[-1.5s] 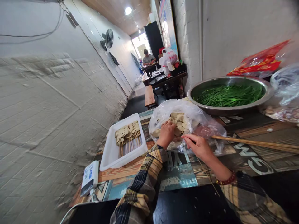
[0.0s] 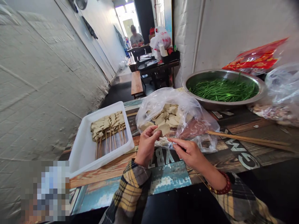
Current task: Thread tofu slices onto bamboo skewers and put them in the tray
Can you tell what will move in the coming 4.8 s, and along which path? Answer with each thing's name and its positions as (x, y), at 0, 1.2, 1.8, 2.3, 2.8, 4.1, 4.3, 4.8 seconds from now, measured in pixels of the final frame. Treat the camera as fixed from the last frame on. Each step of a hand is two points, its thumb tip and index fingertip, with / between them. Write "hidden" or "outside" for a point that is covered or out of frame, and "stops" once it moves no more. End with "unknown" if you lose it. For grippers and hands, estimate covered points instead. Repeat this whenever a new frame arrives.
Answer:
bamboo skewer: (191, 156) (191, 158) (187, 160) (186, 160) (187, 160) (187, 153) (187, 155) (184, 159)
tofu slice: (164, 129) (168, 131) (167, 133) (166, 134) (168, 135) (172, 134) (173, 135) (167, 139)
left hand: (161, 131)/(160, 129) (166, 133)/(164, 131) (163, 131)/(162, 132) (163, 132)/(162, 133) (166, 133)/(164, 134) (170, 135)/(167, 137) (169, 135)/(169, 134) (163, 130)/(163, 136)
right hand: (174, 145)/(166, 140) (175, 142)/(169, 140) (173, 144)/(168, 142) (173, 145)/(168, 142) (173, 144)/(168, 141) (174, 141)/(174, 147) (174, 140)/(174, 147) (172, 144)/(171, 148)

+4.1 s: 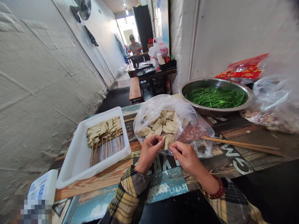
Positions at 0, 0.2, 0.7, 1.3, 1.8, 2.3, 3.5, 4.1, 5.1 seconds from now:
tofu slice: (169, 140) (170, 141) (164, 145) (170, 142) (173, 138) (172, 138) (169, 144) (168, 144) (167, 146)
left hand: (166, 141)/(164, 142) (166, 141)/(166, 140) (160, 136)/(160, 141) (169, 141)/(171, 146) (148, 136)/(149, 134) (159, 132)/(156, 132) (155, 134)/(153, 132) (154, 133)/(152, 132) (156, 134)/(155, 133)
right hand: (171, 147)/(171, 153) (171, 146)/(171, 152) (169, 150)/(168, 154) (171, 146)/(172, 153) (176, 142)/(176, 149) (175, 142)/(174, 148) (172, 147)/(173, 154) (172, 148)/(172, 155) (171, 150)/(171, 156)

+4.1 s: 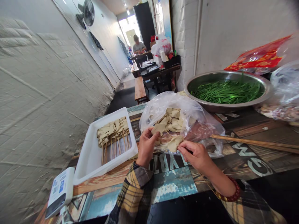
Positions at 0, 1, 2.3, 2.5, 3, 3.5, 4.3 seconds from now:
tofu slice: (158, 129) (161, 129) (161, 133) (161, 134) (161, 134) (161, 135) (164, 134)
left hand: (160, 132)/(158, 131) (162, 133)/(160, 132) (161, 134)/(158, 136) (162, 135)/(158, 137) (160, 134)/(160, 137) (160, 135)/(160, 137) (162, 134)/(163, 135)

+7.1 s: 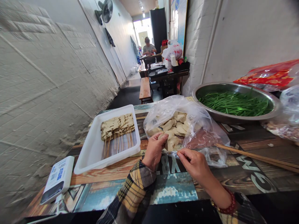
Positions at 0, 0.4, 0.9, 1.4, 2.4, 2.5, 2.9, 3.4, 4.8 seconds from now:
bamboo skewer: (187, 162) (186, 161) (187, 162) (191, 157) (193, 155) (193, 155) (194, 156) (199, 155) (199, 156)
tofu slice: (175, 146) (175, 145) (177, 145) (182, 142) (184, 139) (184, 139) (184, 139) (192, 134) (188, 139)
tofu slice: (170, 137) (171, 135) (172, 135) (176, 134) (179, 130) (180, 130) (180, 130) (189, 126) (182, 131)
tofu slice: hidden hidden hidden hidden hidden hidden (158, 132) (161, 135) (164, 127)
left hand: (170, 135)/(167, 139) (170, 135)/(170, 136) (171, 136)/(170, 139) (163, 131)/(164, 131) (161, 136)/(163, 132) (160, 136)/(162, 133) (157, 130)/(158, 130) (161, 131)/(163, 129) (165, 131)/(162, 128)
right hand: (179, 153)/(178, 159) (180, 151)/(177, 154) (180, 151)/(178, 155) (185, 148)/(182, 151) (188, 145)/(185, 149) (188, 145)/(185, 149) (188, 145)/(185, 149) (195, 141)/(191, 144) (192, 146)/(189, 151)

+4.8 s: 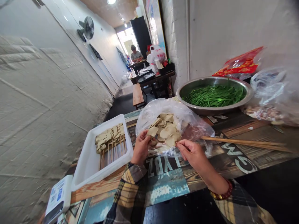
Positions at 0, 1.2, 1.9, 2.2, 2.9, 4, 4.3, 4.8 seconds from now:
bamboo skewer: (185, 153) (180, 160) (179, 160) (178, 159) (178, 160) (177, 159) (175, 158) (174, 159)
tofu slice: (173, 139) (171, 151) (171, 150) (171, 151) (170, 152) (168, 150) stops
tofu slice: (168, 133) (165, 144) (165, 144) (164, 145) (164, 145) (163, 143) stops
left hand: (153, 136)/(151, 133) (155, 137)/(155, 136) (156, 138)/(154, 136) (151, 137)/(153, 140) (151, 137)/(152, 141) (153, 137)/(155, 141) (154, 136)/(156, 139) (154, 138)/(154, 138)
right hand: (177, 145)/(176, 150) (176, 156)/(175, 160) (175, 155)/(173, 159) (176, 157)/(174, 159) (175, 157)/(173, 157) (172, 156)/(172, 159) stops

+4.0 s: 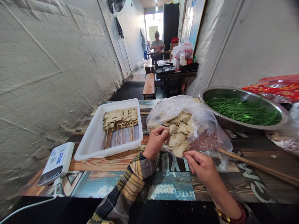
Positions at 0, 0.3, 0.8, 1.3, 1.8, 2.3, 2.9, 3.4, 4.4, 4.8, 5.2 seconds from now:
bamboo skewer: (189, 160) (188, 159) (187, 159) (187, 158) (185, 157) (187, 156) (181, 158) (183, 161) (180, 159) (179, 158) (185, 154)
tofu slice: (181, 149) (180, 148) (179, 148) (179, 147) (178, 147) (179, 144) (174, 142) (177, 144) (176, 146) (176, 145) (180, 142)
tofu slice: (177, 140) (176, 139) (175, 140) (175, 139) (175, 139) (177, 135) (172, 134) (175, 136) (173, 138) (174, 138) (178, 133)
left hand: (171, 130)/(170, 135) (171, 130)/(171, 134) (172, 131)/(170, 131) (172, 130)/(172, 132) (175, 131)/(171, 134) (168, 126)/(175, 126) (172, 129)/(173, 128) (174, 129)/(174, 130) (168, 127)/(170, 128) (173, 129)/(173, 133) (174, 129)/(176, 130)
right hand: (186, 155)/(182, 159) (185, 154)/(181, 158) (184, 155)/(180, 158) (184, 154)/(179, 156) (182, 153)/(179, 156) (185, 151)/(181, 154) (180, 154)/(176, 156) (179, 155)/(177, 162) (180, 155)/(178, 162) (179, 154)/(176, 158) (184, 151)/(180, 154)

